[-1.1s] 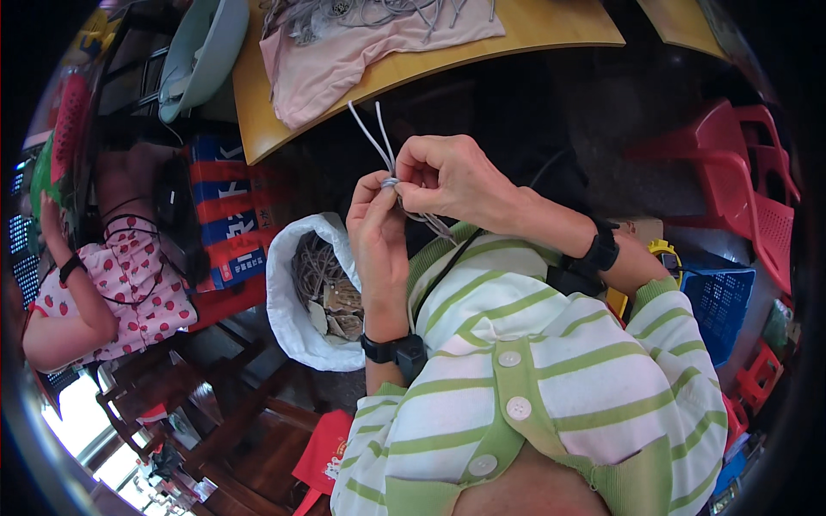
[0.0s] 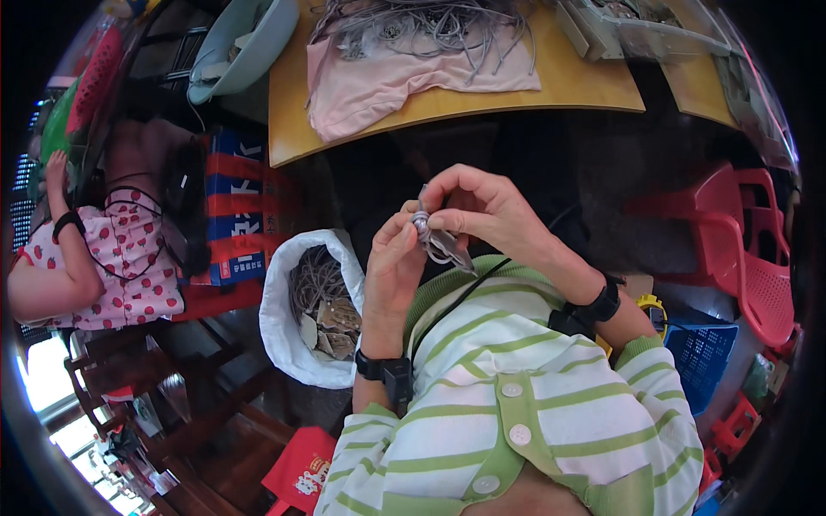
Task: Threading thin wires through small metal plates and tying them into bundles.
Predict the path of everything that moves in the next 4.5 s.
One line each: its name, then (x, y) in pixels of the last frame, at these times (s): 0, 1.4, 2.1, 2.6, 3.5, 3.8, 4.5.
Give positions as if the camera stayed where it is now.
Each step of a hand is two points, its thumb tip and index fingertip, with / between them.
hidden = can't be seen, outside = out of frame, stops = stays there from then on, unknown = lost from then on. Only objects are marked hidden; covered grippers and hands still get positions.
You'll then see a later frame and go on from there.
bundle of metal plates with gray wires: (438, 241) (442, 215) (443, 266) (434, 279) (448, 286) (437, 297) (293, 346)
left hand: (410, 229)/(420, 225) (448, 212)/(447, 198) (458, 217)/(459, 219) (453, 224)/(460, 238) (463, 244)/(480, 256) (465, 251)/(464, 268) (280, 316)/(280, 314)
right hand: (435, 222)/(428, 215) (450, 212)/(452, 210) (474, 203)/(479, 205) (482, 224)/(485, 214) (495, 234)/(495, 224) (501, 224)/(490, 218) (479, 177)/(464, 163)

